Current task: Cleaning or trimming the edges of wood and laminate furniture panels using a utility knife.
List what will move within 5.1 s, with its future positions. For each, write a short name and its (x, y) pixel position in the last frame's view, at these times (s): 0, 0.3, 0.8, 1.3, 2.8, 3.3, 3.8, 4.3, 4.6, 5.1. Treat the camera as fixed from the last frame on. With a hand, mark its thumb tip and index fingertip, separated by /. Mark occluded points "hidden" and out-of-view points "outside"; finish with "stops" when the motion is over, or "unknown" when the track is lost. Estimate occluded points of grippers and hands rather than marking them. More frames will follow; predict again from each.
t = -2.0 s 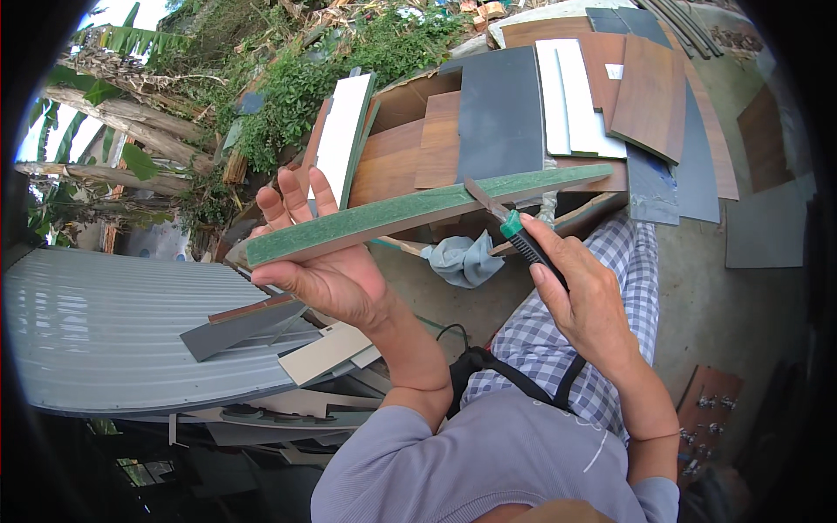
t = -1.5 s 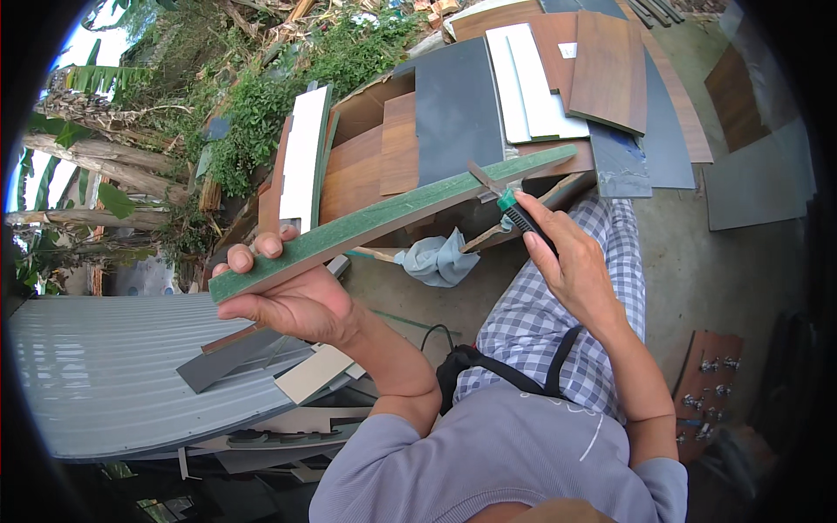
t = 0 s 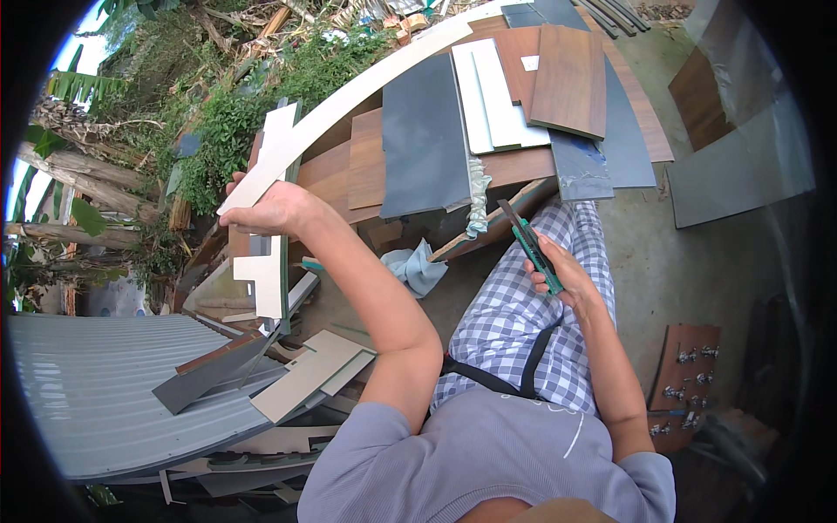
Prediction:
green and black utility knife: (528, 243) (554, 251) (570, 247) (571, 234) (568, 251) (561, 251) (589, 261) (610, 232) (563, 234) (558, 185)
narrow cream laminate strip: (347, 98) (402, 100) (470, 121) (475, 126) stops
notched cream laminate panel: (272, 242) (272, 242) (272, 242) (272, 242) (245, 227) (257, 206) (381, 125) (494, 164) (480, 188) (478, 189)
left hand: (219, 227)/(223, 196) (336, 163)/(333, 165) (472, 195)/(491, 196) (318, 276)/(338, 278) (257, 305)/(262, 297) (232, 322)/(239, 312) (257, 267)/(268, 254) (333, 228)/(343, 211) (345, 271)/(337, 237) (352, 286)/(337, 247)
right hand: (541, 238)/(526, 229) (567, 246)/(550, 235) (583, 242)/(566, 235) (587, 229)/(569, 233) (580, 249)/(566, 259) (575, 249)/(558, 253) (602, 261)/(582, 262) (623, 251)/(617, 224) (581, 254)/(566, 216) (611, 200)/(558, 159)

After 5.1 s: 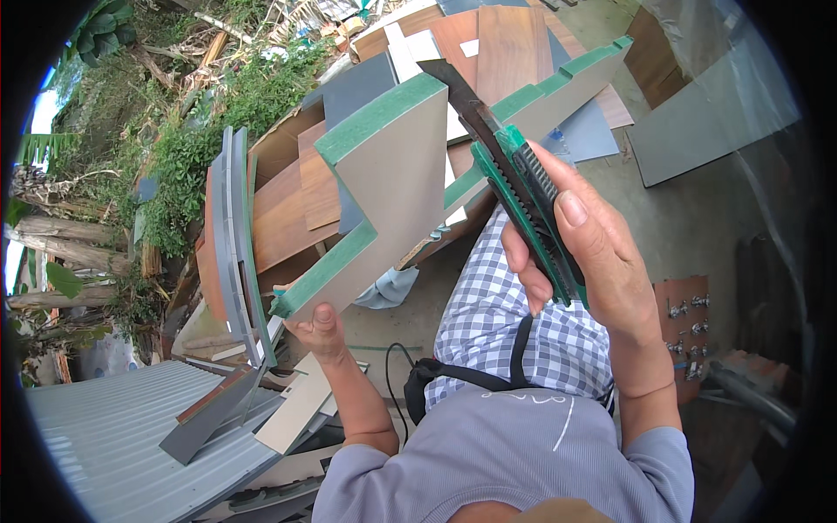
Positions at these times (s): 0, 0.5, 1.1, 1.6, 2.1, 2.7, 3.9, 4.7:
green and black utility knife: (513, 177) (485, 227) (517, 198) (564, 159) (582, 147) (597, 131) (623, 130) (608, 111)
notched cream laminate panel: (418, 203) (423, 206) (430, 204) (446, 198) (453, 197) (451, 192) (441, 201) (442, 203)
left hand: (321, 313)/(300, 274) (324, 322)/(301, 274) (326, 323)/(304, 279) (328, 340)/(298, 294) (325, 341)/(290, 293) (325, 333)/(296, 291) (317, 330)/(301, 292) (321, 326)/(305, 292)
right hand: (574, 185)/(509, 146) (510, 251)/(492, 207) (544, 231)/(526, 189) (609, 205)/(578, 152) (638, 191)/(596, 137) (635, 182)/(613, 120) (658, 118)/(620, 120) (631, 138)/(624, 112)

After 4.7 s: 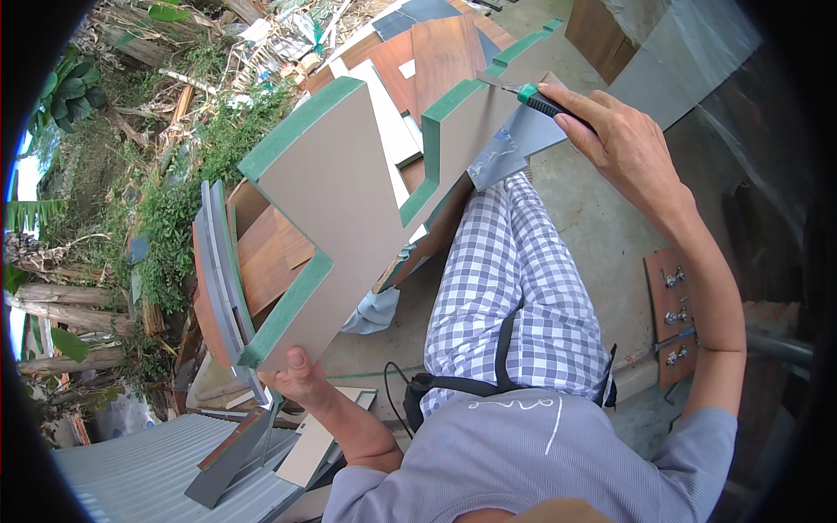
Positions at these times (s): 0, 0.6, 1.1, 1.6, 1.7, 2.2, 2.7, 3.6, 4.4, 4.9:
green and black utility knife: (534, 98) (551, 79) (568, 56) (586, 70) (586, 70) (570, 50) (582, 30) (587, 19) (359, 364) (426, 222)
notched cream laminate panel: (390, 225) (388, 229) (383, 231) (374, 230) (374, 230) (370, 230) (370, 230) (372, 224) (386, 230) (387, 249)
left hand: (293, 354)/(279, 326) (291, 352)/(284, 325) (285, 353)/(269, 326) (274, 345)/(265, 319) (273, 346)/(264, 320) (270, 345)/(261, 321) (271, 344)/(259, 320) (263, 327)/(269, 311) (328, 330)/(309, 306) (327, 333)/(298, 298)
right hand: (561, 119)/(552, 94) (574, 97)/(563, 79) (587, 70)/(581, 56) (594, 51)/(581, 59) (592, 53)/(580, 57) (584, 55)/(579, 44) (595, 48)/(590, 26) (598, 36)/(597, 16) (440, 401)/(366, 337) (568, 282)/(438, 233)

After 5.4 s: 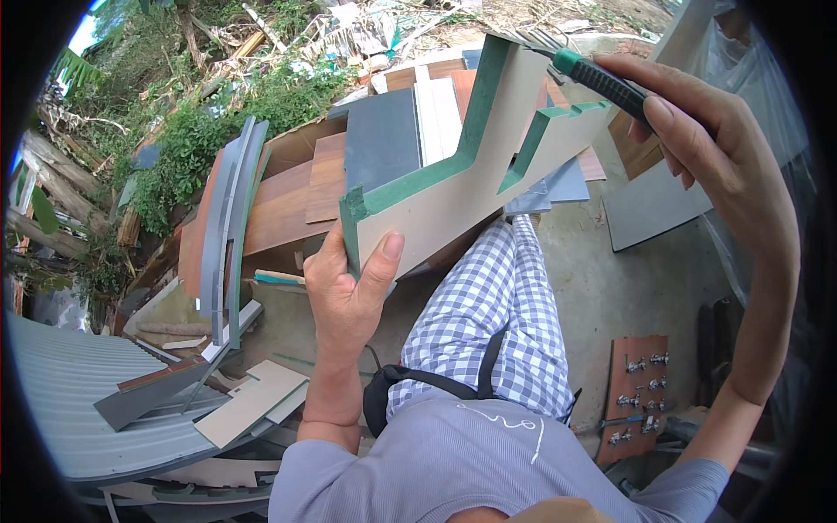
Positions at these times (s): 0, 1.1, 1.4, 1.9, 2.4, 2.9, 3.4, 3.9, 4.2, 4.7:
green and black utility knife: (588, 76) (516, 204) (530, 193) (590, 98) (427, 298) (436, 292) (484, 292) (444, 239) (456, 216) (538, 178)
notched cream laminate panel: (477, 190) (462, 191) (460, 190) (464, 182) (463, 173) (456, 173) (468, 140) (501, 130) (503, 129) (497, 145)
left hand: (395, 234)/(378, 207) (357, 225)/(344, 206) (358, 229)/(348, 203) (362, 216)/(350, 192) (360, 165)/(355, 157) (345, 152)/(347, 153) (325, 80)/(338, 85) (348, 51)/(362, 65) (345, 48)/(361, 63) (319, 66)/(326, 80)
right hand: (648, 96)/(613, 66) (549, 218)/(527, 197) (561, 217)/(547, 187) (615, 145)/(599, 105) (481, 307)/(442, 278) (488, 297)/(438, 271) (513, 327)/(496, 275) (415, 288)/(482, 197) (434, 262)/(470, 188) (539, 178)/(543, 162)

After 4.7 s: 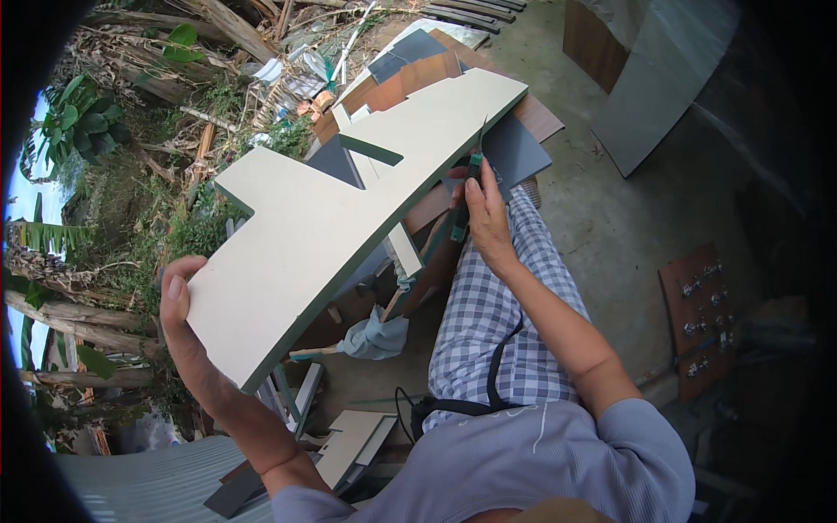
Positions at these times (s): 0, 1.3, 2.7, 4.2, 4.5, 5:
green and black utility knife: (471, 177) (543, 160) (499, 131) (535, 248) stops
notched cream laminate panel: (366, 209) (447, 267) (389, 204) stops
narrow gray laminate strip: (224, 340) (224, 340) (224, 340) (243, 331) (258, 310) (276, 295)
left hand: (174, 279)/(196, 262) (360, 342)/(374, 338) (344, 327)/(354, 325) (294, 388)/(312, 396) (313, 380)/(318, 388) (303, 392)/(281, 403)
right hand: (468, 180)/(471, 154) (528, 132)/(524, 130) (482, 106)/(459, 107) (535, 221)/(509, 216) stops

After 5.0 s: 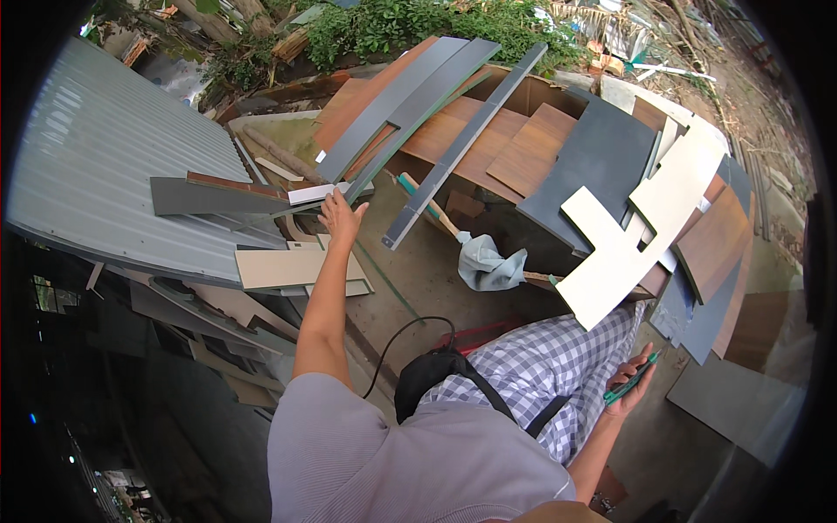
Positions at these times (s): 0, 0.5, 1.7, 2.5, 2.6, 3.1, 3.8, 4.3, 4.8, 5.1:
green and black utility knife: (633, 377) (629, 379) (647, 389) (637, 327) (632, 323) (665, 348) (619, 332) (682, 328) (729, 332) (747, 332)
notched gray laminate panel: (413, 115) (430, 115) (661, 277) (658, 319) (658, 320) (681, 334) (658, 261) (647, 251) (651, 251) (643, 249)
left hand: (366, 205)/(336, 189) (380, 212)/(371, 210) (551, 305)/(540, 289) (527, 296)/(542, 283) (526, 296)/(541, 287) (530, 378)/(587, 316) (599, 291)/(596, 221) (555, 272)/(547, 197) (515, 230)/(517, 181) (489, 209)/(498, 174)
right hand: (653, 367)/(651, 343) (648, 371)/(647, 348) (651, 393)/(649, 375) (617, 336)/(651, 311) (614, 336)/(647, 311) (650, 349)/(686, 337) (589, 380)/(651, 338) (655, 364)/(697, 334) (715, 351)/(735, 335) (737, 346)/(750, 336)

